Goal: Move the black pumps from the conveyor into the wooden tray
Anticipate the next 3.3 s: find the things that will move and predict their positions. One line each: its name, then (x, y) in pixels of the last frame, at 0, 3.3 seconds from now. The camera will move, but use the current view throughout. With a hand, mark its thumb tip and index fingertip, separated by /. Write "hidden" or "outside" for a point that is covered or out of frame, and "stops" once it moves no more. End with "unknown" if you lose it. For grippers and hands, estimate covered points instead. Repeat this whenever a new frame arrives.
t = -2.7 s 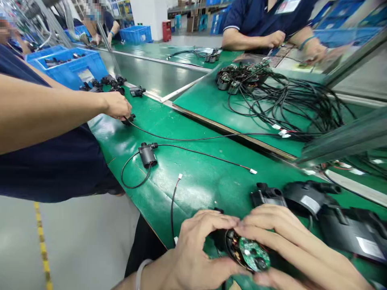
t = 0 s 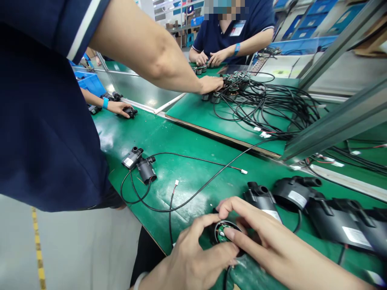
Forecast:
black pump with cable: (226, 234) (221, 226)
left hand: (229, 258)/(240, 246) (216, 228)/(219, 220)
right hand: (224, 225)/(221, 223) (214, 211)/(204, 209)

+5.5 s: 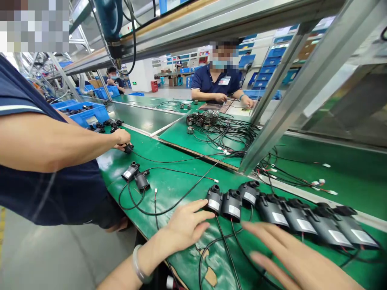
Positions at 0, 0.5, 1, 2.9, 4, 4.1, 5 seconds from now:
black pump with cable: (213, 200) (200, 201) (187, 203) hidden hidden hidden hidden
black pump with cable: (232, 205) (218, 207) (204, 209) hidden hidden hidden hidden
left hand: (206, 226)/(214, 218) (197, 234)/(185, 201) (193, 232)/(178, 200) unknown

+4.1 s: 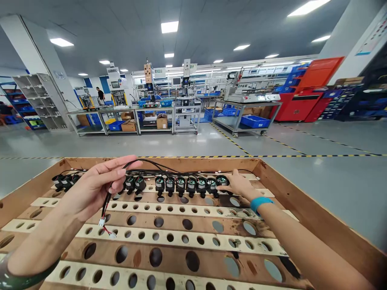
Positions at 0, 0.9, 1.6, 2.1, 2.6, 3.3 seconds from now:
left hand: (129, 170)/(133, 157) (136, 181)/(142, 166) (148, 141)/(154, 128) (156, 135)/(157, 133) (143, 141)/(143, 138) (131, 149)/(132, 147)

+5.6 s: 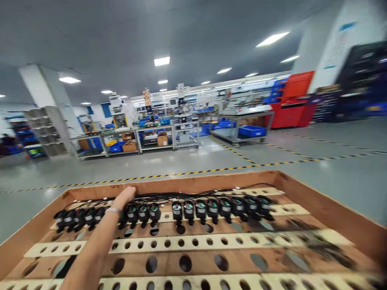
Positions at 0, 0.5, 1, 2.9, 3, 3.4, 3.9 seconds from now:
black pump with cable: hidden hidden hidden hidden hidden (299, 204) (277, 202)
black pump with cable: hidden hidden hidden hidden hidden (326, 203) (296, 199)

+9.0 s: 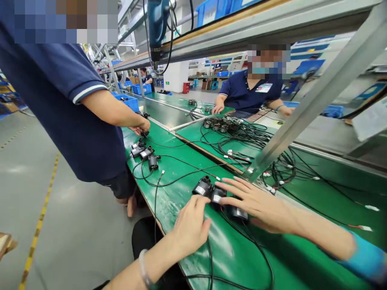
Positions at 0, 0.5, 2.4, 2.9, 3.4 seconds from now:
left hand: (209, 220)/(214, 202) (207, 255)/(202, 238) unknown

